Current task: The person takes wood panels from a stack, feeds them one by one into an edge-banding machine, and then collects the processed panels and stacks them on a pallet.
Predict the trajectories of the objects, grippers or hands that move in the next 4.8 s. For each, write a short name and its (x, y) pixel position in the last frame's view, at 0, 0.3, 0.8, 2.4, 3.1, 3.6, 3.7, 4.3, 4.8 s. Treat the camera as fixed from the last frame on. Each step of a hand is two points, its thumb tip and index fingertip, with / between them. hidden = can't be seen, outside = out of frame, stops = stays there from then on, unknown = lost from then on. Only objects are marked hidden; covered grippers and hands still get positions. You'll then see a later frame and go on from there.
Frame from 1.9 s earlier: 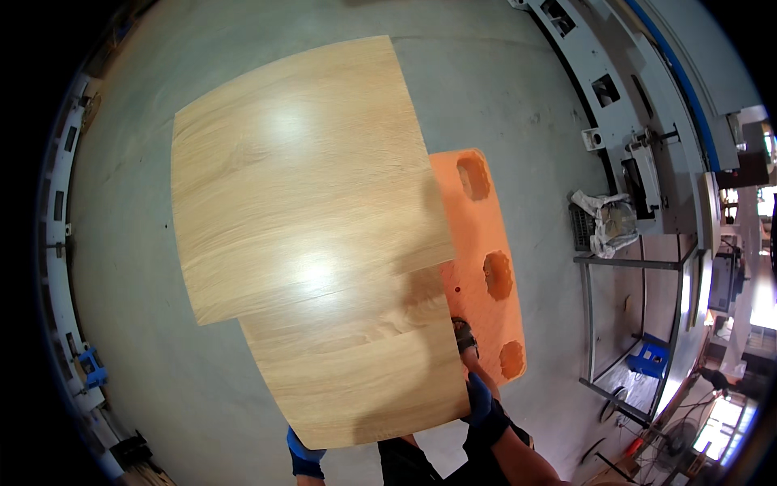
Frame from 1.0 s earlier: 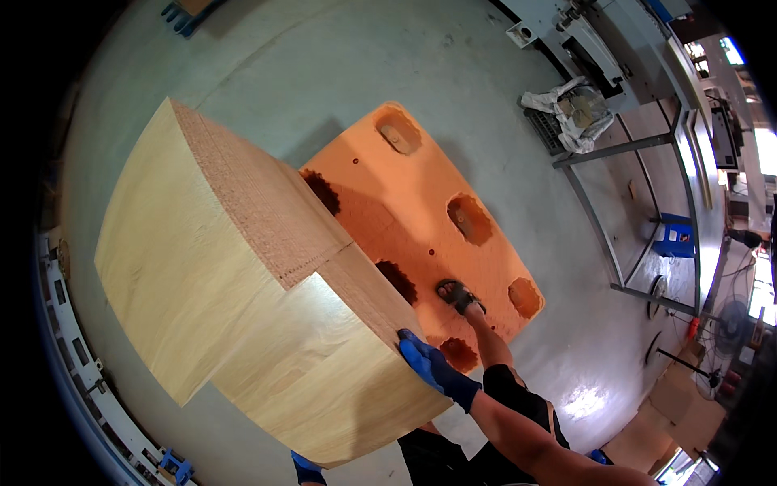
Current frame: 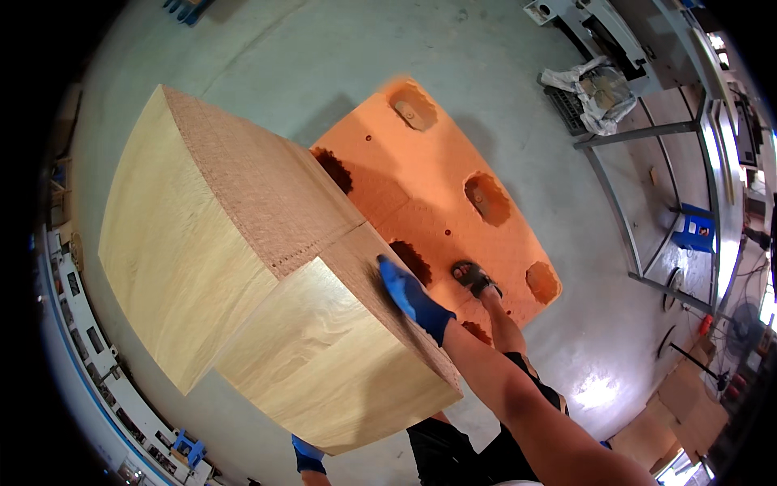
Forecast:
bundle of light oak panels: (330, 358) (334, 352) (345, 349) (336, 390) stops
left hand: (294, 420)/(306, 408) (296, 418)/(307, 406) (293, 418)/(304, 407) (344, 469)/(357, 458) (438, 408)/(447, 397) (489, 393)/(493, 384) (496, 388)/(498, 381) (545, 329)/(543, 326) (609, 299)/(606, 298)
right hand: (384, 259)/(378, 255) (373, 254)/(372, 257) (455, 340)/(441, 341) (492, 318)/(481, 324) (588, 293)/(583, 294) (604, 349)/(599, 354) (606, 349)/(601, 352) (636, 323)/(631, 326) (676, 268)/(664, 266)

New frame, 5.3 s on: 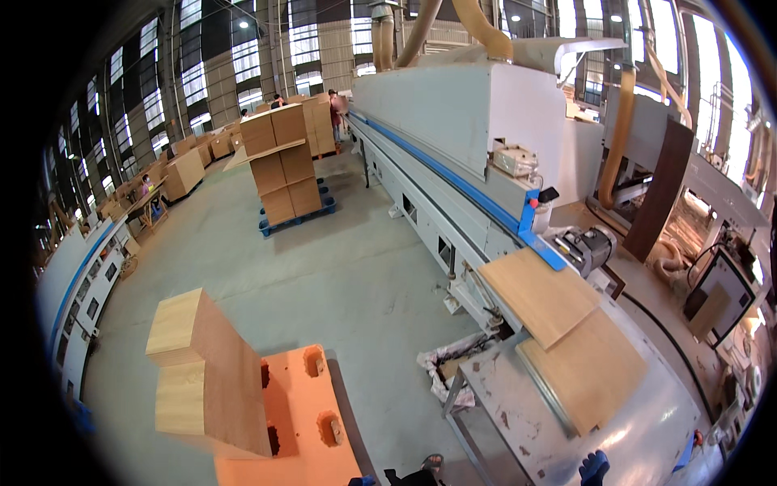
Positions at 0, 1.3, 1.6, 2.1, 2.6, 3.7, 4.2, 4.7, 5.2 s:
bundle of light oak panels: (585, 369) (596, 367) (590, 366) (593, 369) (583, 363) (583, 368) (566, 410) stops
left hand: (377, 471)/(381, 479) (433, 418)/(434, 419) (507, 343)/(509, 349) (523, 353)/(524, 352) (526, 399)/(521, 406) (530, 355)/(525, 351) (491, 416)/(484, 414) stops
right hand: (603, 452)/(595, 450) (611, 416)/(605, 418) (608, 410)/(601, 414) (609, 404)/(605, 411) (607, 409)/(602, 412) (601, 399)/(602, 412) (583, 438)/(589, 442) (578, 446)/(578, 450) (594, 415)/(584, 415)

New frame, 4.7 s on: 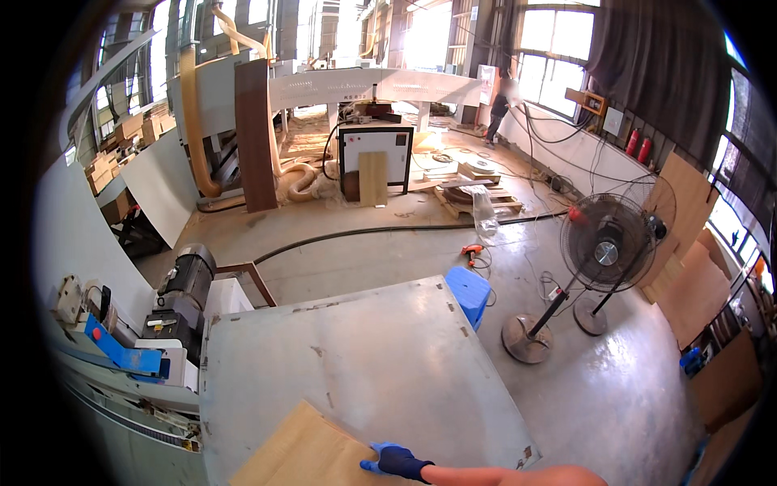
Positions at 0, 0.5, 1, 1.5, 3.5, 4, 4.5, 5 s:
bundle of light oak panels: (313, 462) (313, 462) (287, 449) (310, 470) outside hidden hidden hidden
right hand: (362, 463)/(372, 451) (330, 440)/(329, 437) (335, 424)/(332, 415) (373, 430)/(361, 398) (419, 455)/(409, 435) unknown

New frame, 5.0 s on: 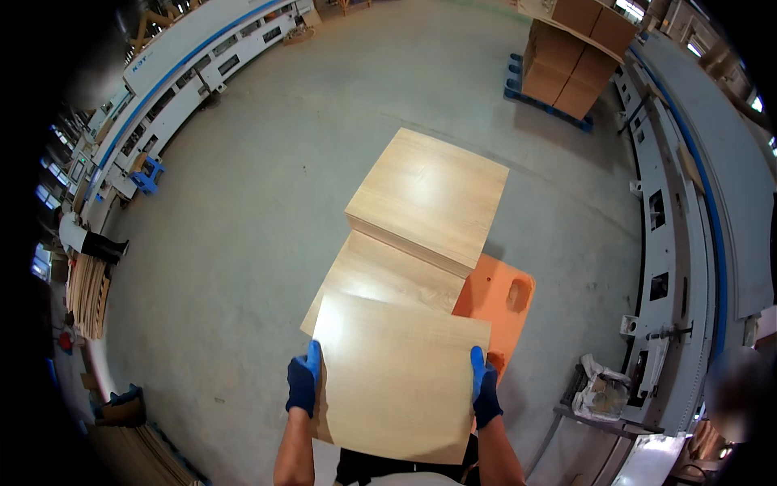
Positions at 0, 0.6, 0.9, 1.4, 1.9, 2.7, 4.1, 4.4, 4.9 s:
bundle of light oak panels: (398, 377) (373, 320) (374, 326) (377, 307) (386, 299) (392, 303) (382, 307) stops
left hand: (313, 347)/(313, 371) (295, 311)/(296, 316) (288, 332)/(303, 341) (289, 316)/(301, 321) (310, 276)/(314, 286) (317, 266)/(320, 278) (285, 313)/(293, 318) (286, 311)/(294, 316) (283, 316)/(290, 322)
right hand: (475, 351)/(467, 348) (450, 362)/(446, 364) (431, 406)/(416, 409) (425, 388)/(412, 388) (431, 338)/(434, 342) (419, 327)/(432, 338) (395, 385)/(389, 379) (391, 387)/(387, 381) (398, 387)/(390, 379)

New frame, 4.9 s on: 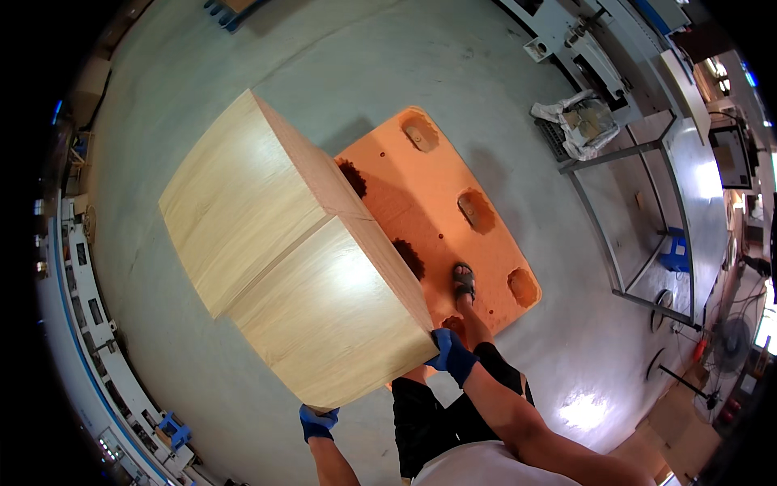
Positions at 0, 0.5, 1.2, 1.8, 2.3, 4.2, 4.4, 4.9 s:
left hand: (309, 396)/(317, 390) (289, 396)/(302, 384) (288, 381)/(300, 373) (312, 371)/(308, 366) (446, 289)/(441, 288) (607, 137)/(601, 129) (630, 154)/(625, 142) (638, 161)/(631, 142)
right hand: (428, 331)/(416, 334) (425, 308)/(423, 307) (382, 291)/(396, 282) (512, 300)/(505, 304) (574, 312)/(565, 311) unknown

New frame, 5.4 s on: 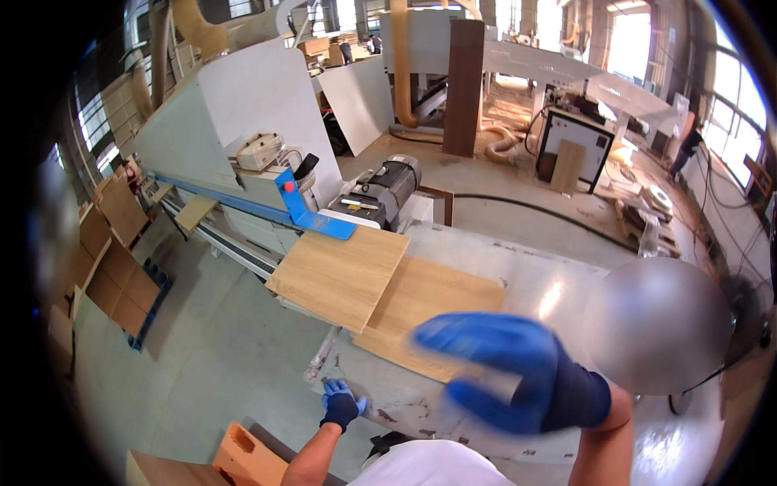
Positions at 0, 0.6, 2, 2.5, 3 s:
left hand: (362, 400)/(339, 381) (379, 401)/(344, 382) stops
right hand: (458, 384)/(434, 346) (525, 354)/(522, 357) (519, 348)/(516, 346) (520, 347)/(517, 349) (508, 334)/(501, 338)

